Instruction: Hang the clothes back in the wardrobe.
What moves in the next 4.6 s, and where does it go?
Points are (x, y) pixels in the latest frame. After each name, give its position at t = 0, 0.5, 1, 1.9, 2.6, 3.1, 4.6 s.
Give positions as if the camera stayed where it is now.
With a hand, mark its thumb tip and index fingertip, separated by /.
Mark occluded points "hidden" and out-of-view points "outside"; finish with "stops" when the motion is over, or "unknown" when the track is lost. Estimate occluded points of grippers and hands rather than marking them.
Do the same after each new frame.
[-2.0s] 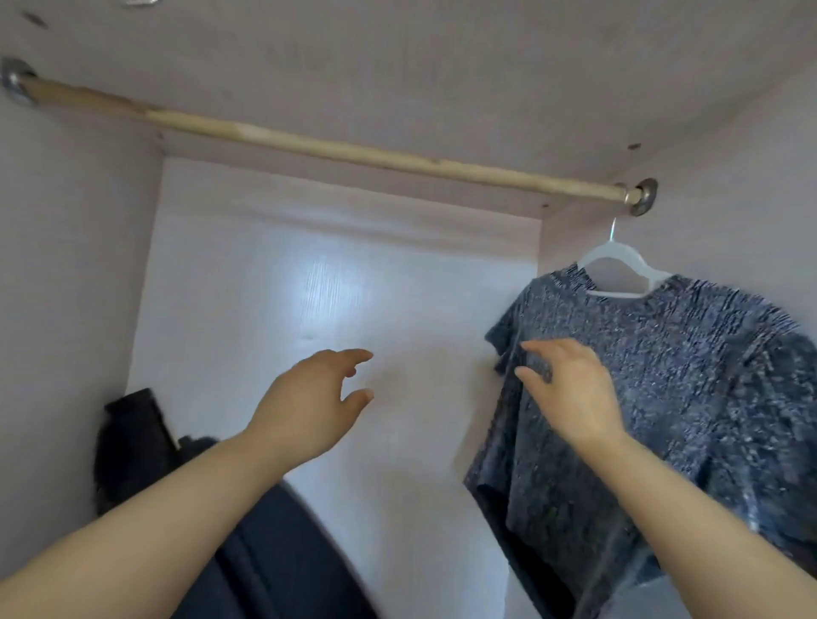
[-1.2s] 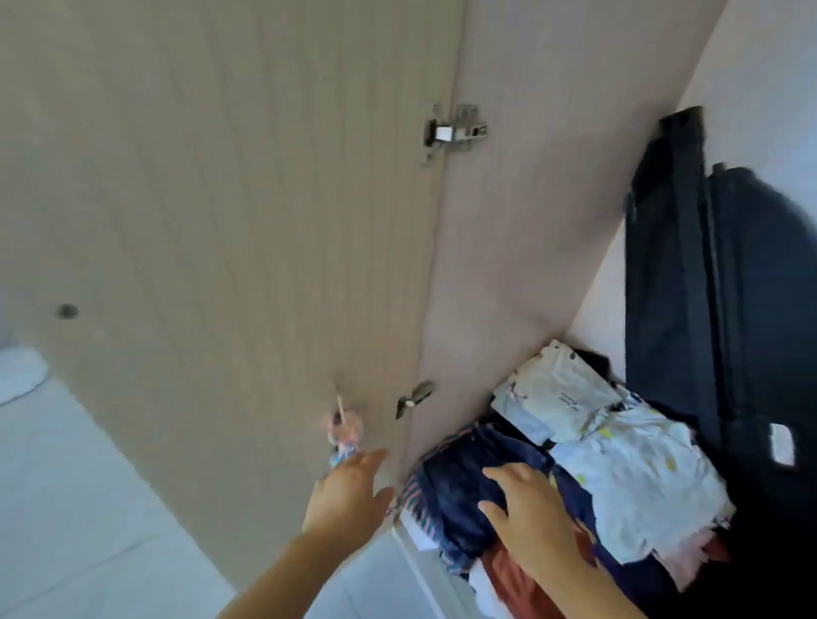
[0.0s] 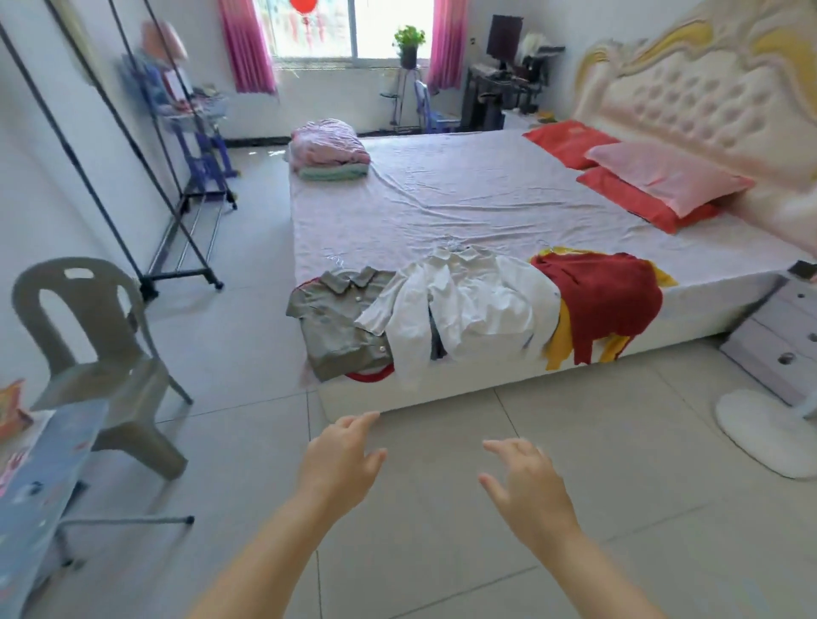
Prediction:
olive green button shirt on hanger: (340, 322) (340, 322) (340, 322) (355, 313) (330, 260) (243, 269) hidden
left hand: (384, 438)/(378, 400) (333, 297)/(328, 281) (321, 245)/(315, 238) (316, 261)/(309, 259) (304, 229)/(295, 222) (181, 251)/(160, 234) unknown
right hand: (479, 464)/(482, 431) (388, 304)/(391, 289) (360, 251)/(361, 246) (347, 267)/(346, 268) (322, 231)/(315, 220) (214, 211)/(192, 201) unknown

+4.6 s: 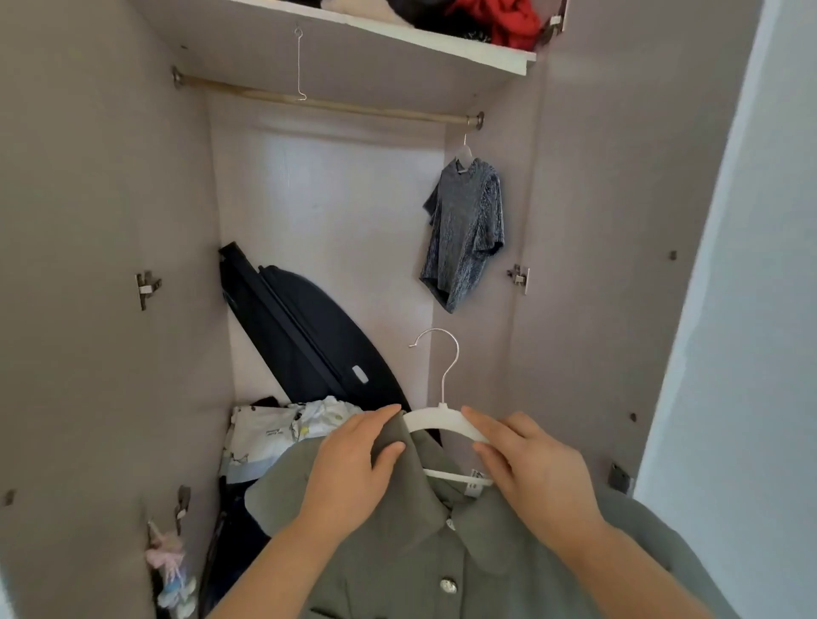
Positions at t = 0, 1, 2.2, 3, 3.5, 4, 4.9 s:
olive green button shirt on hanger: (447, 562) (422, 284) (442, 222) (442, 238) stops
left hand: (402, 438)/(403, 396) (362, 211)/(362, 194) (361, 171)/(360, 154) (331, 307)/(328, 294) (261, 451)/(247, 444) outside unknown
right hand: (480, 444)/(465, 411) (424, 211)/(419, 196) (450, 156)/(445, 149) (354, 311)/(354, 301) (293, 427)/(282, 420) outside unknown

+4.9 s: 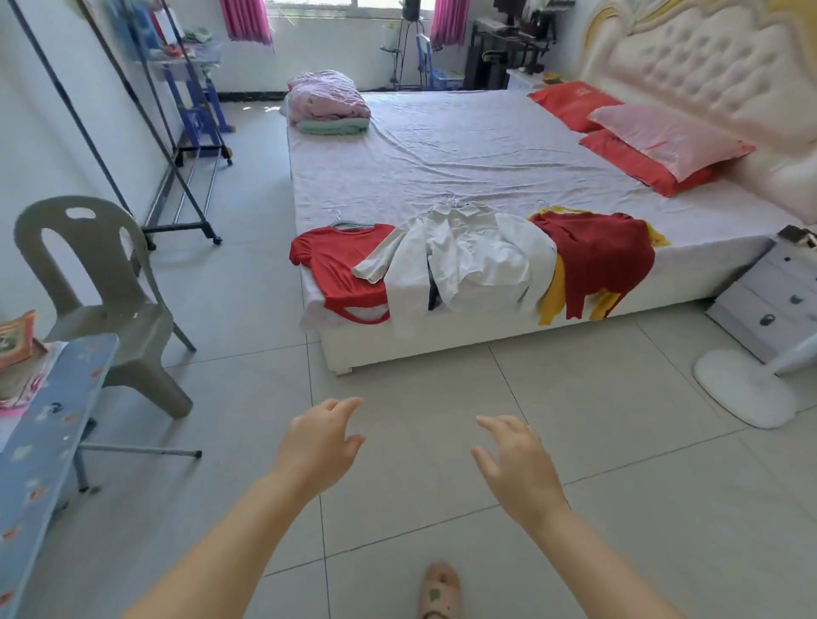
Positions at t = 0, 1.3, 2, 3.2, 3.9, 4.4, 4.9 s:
red T-shirt on hanger: (340, 265) (340, 265) (352, 267) (277, 207) (148, 524) outside hidden
left hand: (364, 424)/(361, 386) (315, 185)/(309, 179) (316, 205)/(309, 203) (227, 165)/(222, 169) outside unknown
right hand: (472, 440)/(477, 410) (366, 187)/(365, 184) (347, 219)/(348, 220) (249, 152)/(232, 148) outside unknown

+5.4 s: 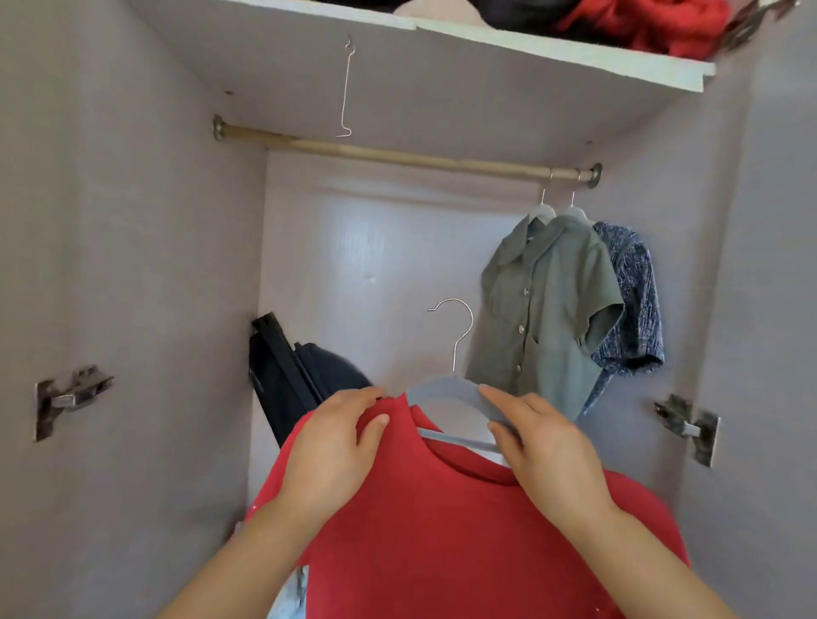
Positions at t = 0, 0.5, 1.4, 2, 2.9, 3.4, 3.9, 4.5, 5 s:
red T-shirt on hanger: (453, 542) (463, 346) (502, 294) (511, 308) stops
left hand: (384, 409)/(389, 382) (379, 276)/(380, 256) (411, 241)/(412, 222) (408, 319)/(408, 300) outside unknown
right hand: (490, 424)/(478, 386) (493, 263)/(487, 241) (524, 219)/(522, 212) (475, 329)/(475, 309) outside unknown

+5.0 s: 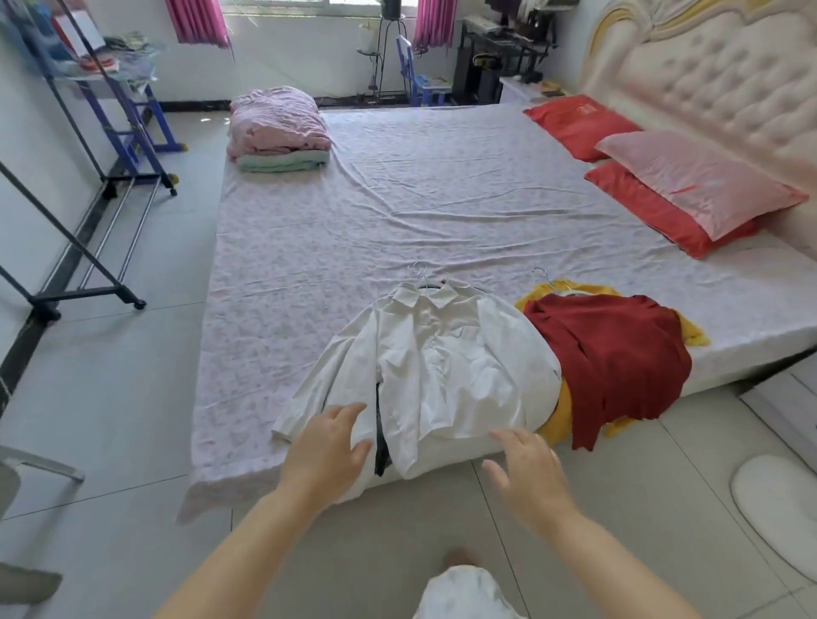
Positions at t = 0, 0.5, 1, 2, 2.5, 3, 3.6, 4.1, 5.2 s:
plain white collared shirt on hanger: (440, 370) (440, 370) (433, 362) (441, 323) (385, 288) (239, 435) hidden hidden hidden
left hand: (371, 430)/(364, 390) (402, 279)/(391, 264) (400, 277)/(392, 267) (409, 246)/(406, 239) (353, 211)/(344, 204) (120, 397)/(35, 381) unknown
right hand: (484, 453)/(486, 421) (459, 290)/(457, 278) (433, 275)/(432, 272) (424, 244)/(429, 240) (377, 205)/(370, 196) (169, 324)/(112, 322) unknown

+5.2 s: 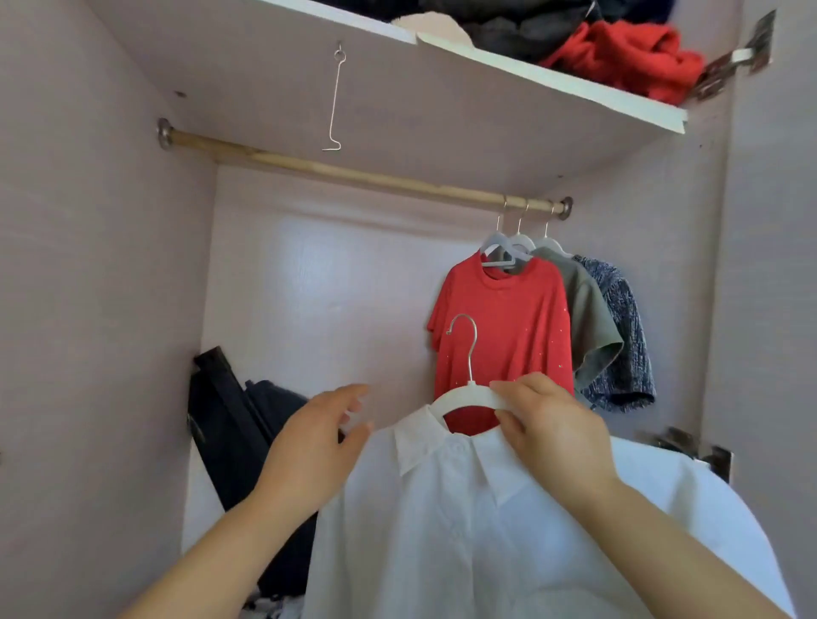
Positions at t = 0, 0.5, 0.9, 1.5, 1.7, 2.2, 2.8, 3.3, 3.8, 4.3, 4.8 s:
plain white collared shirt on hanger: (479, 542) (467, 347) (460, 327) (459, 364) (459, 364) (459, 364) hidden hidden hidden hidden hidden
left hand: (369, 416)/(374, 376) (384, 271)/(384, 247) (388, 265)/(389, 243) (378, 322)/(378, 298) (348, 395)/(345, 367) outside unknown
right hand: (501, 429)/(489, 398) (494, 245)/(488, 243) (487, 234)/(479, 223) (487, 291)/(487, 266) (460, 364)/(463, 349) outside unknown

